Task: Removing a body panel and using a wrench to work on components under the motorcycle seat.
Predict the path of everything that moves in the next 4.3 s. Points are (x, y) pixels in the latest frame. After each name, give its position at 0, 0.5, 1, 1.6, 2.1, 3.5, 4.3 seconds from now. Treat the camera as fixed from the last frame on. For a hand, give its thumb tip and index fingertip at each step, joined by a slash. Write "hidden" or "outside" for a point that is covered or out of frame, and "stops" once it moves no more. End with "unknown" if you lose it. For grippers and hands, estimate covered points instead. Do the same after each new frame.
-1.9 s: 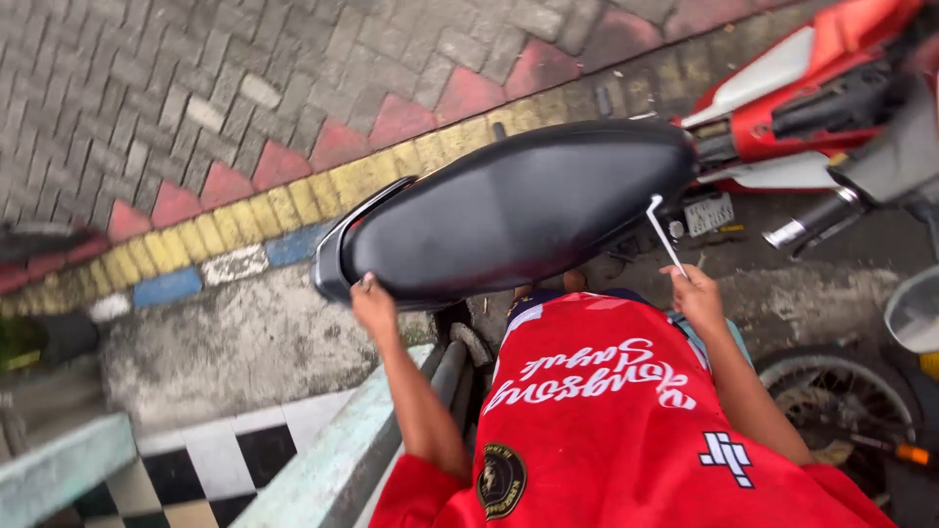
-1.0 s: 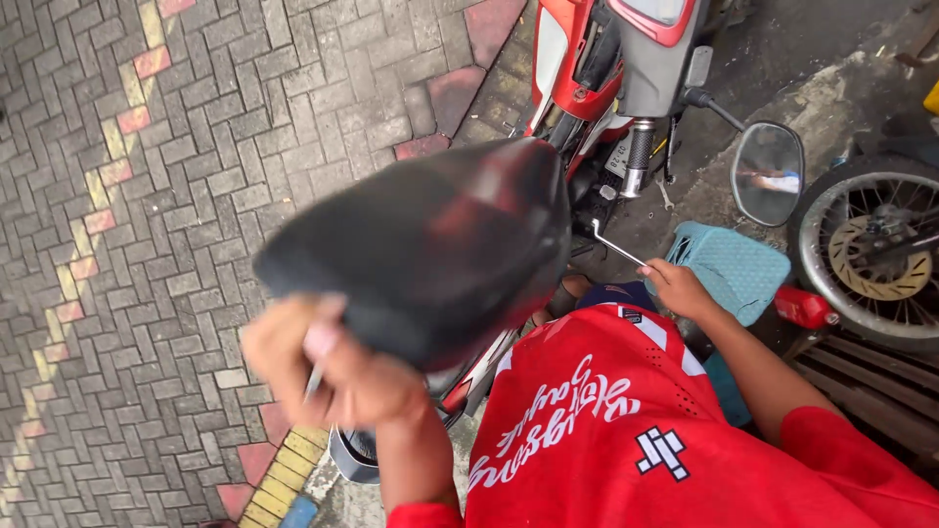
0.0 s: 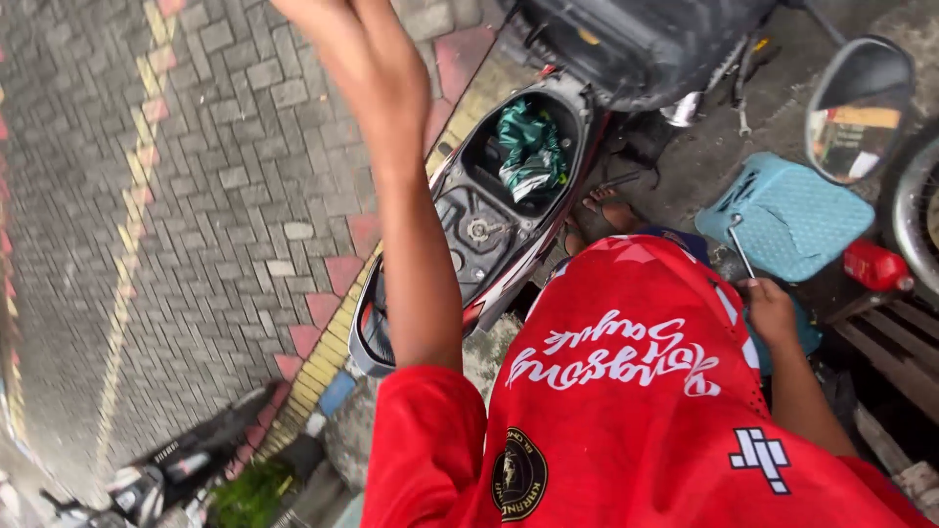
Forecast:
long offset ring wrench: (745, 261) (789, 222) (759, 241) (738, 237) (625, 206) (459, 318) (391, 284)
small combination wrench: (485, 309) (512, 307) (482, 215) (469, 232) (464, 243) stops
right hand: (751, 279)/(740, 282) (804, 240)/(790, 251) (768, 262)/(758, 270) (737, 259)/(744, 260) (632, 202)/(647, 204) (455, 319)/(459, 318) (401, 288)/(380, 280)

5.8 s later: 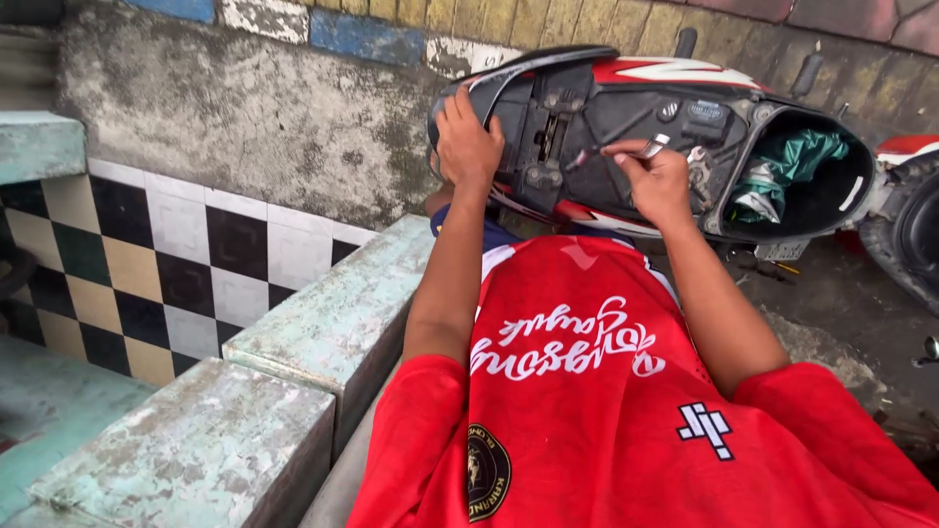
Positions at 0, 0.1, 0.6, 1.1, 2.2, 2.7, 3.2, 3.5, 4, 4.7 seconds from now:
long offset ring wrench: (631, 150) (624, 167) (636, 215) (691, 241) (615, 198) (617, 195) (624, 194) (622, 192) (619, 194) (616, 199)
right hand: (620, 161)/(610, 156) (617, 174)/(604, 174) (641, 270)/(611, 271) (692, 232)/(646, 210) (569, 180)/(583, 199) (560, 180)/(571, 183) (555, 179)/(571, 183) (556, 181)/(570, 183) (553, 181)/(567, 184) (563, 195)/(570, 186)

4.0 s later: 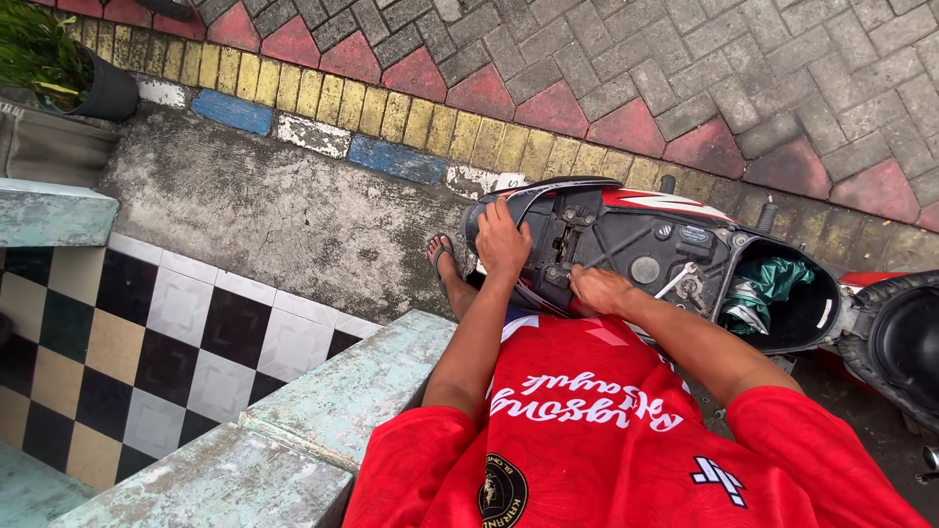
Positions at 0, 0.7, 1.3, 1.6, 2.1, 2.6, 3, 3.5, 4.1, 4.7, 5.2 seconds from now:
long offset ring wrench: (628, 293) (625, 298) (621, 294) (624, 296) (619, 296) (623, 273) (627, 268) (625, 271) (625, 280) (633, 275) (613, 311)
right hand: (572, 279)/(582, 283) (579, 292)/(584, 285) (631, 304)/(641, 300) (649, 300)/(657, 302) (639, 302)/(649, 300) (644, 274)/(649, 269) (651, 275)/(655, 265) (641, 273)/(650, 265) (642, 282)/(657, 281) (647, 290)/(657, 288) (631, 325)/(631, 324)

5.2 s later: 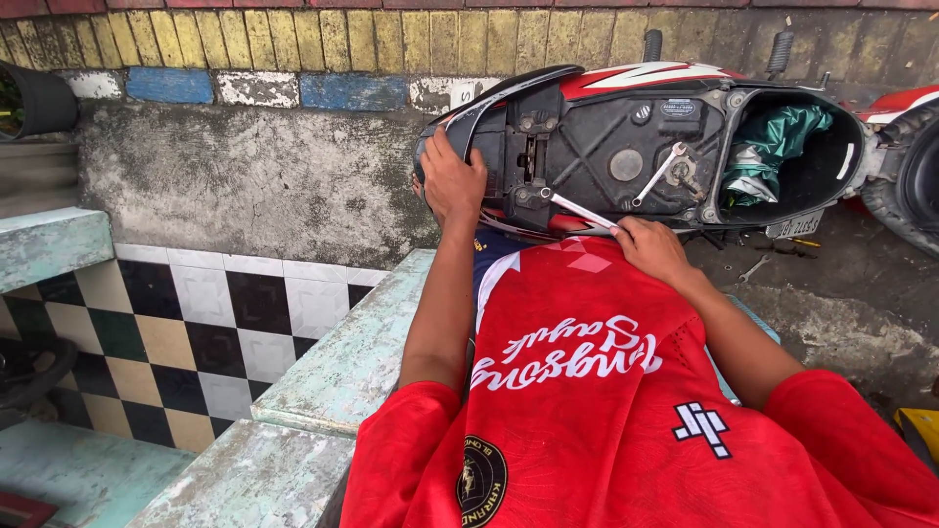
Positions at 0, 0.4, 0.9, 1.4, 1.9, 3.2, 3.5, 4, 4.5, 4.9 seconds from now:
long offset ring wrench: (594, 217) (592, 218) (592, 214) (589, 213) (595, 210) (585, 225) (586, 224) (587, 222) (594, 210) (585, 161)
right hand: (615, 229)/(617, 226) (612, 228)/(611, 232) (611, 217)/(606, 227) (606, 220)/(602, 230) (613, 215)/(611, 219) (600, 233)/(594, 246) (600, 233)/(596, 244) (599, 231)/(596, 242) (606, 213)/(610, 226) (601, 147)/(622, 138)

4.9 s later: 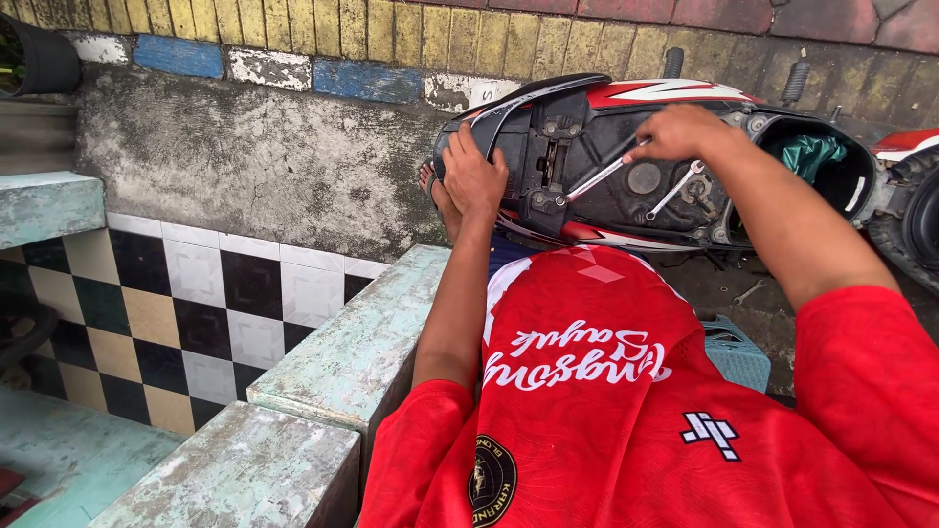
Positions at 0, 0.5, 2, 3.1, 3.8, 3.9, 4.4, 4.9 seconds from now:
long offset ring wrench: (606, 172) (572, 149) (566, 142) (654, 222) (606, 231) (607, 228) (591, 220) (592, 221)
left hand: (497, 152)/(464, 126) (497, 150)/(466, 128) (494, 156)/(466, 130) (597, 240)/(599, 217) (592, 237)/(600, 206) (567, 210)/(570, 180) (487, 182)/(461, 140) (488, 185)/(462, 142)
right hand: (625, 160)/(644, 152) (571, 137)/(590, 115) (561, 105)/(558, 106) (699, 209)/(686, 213) (602, 226)/(597, 237) (596, 221)/(593, 227) (571, 205)/(568, 209) (571, 206)/(570, 212)

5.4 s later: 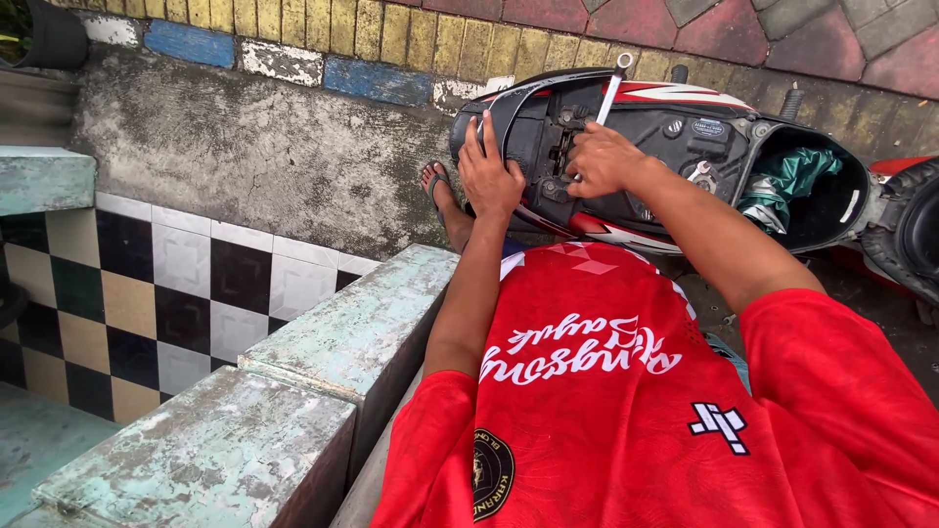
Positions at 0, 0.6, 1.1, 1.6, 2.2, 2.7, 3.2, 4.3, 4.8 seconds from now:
long offset ring wrench: (603, 116) (606, 208) (635, 208) (636, 172) (603, 210) (637, 177) (605, 205) (606, 212) (641, 166)
right hand: (565, 188)/(579, 178) (586, 196)/(579, 186) (582, 195)/(575, 186) (581, 186)/(576, 180) (583, 200)/(581, 191) (579, 195)/(578, 188) (585, 192)/(580, 182) (579, 200)/(576, 188) (580, 187)/(576, 185)

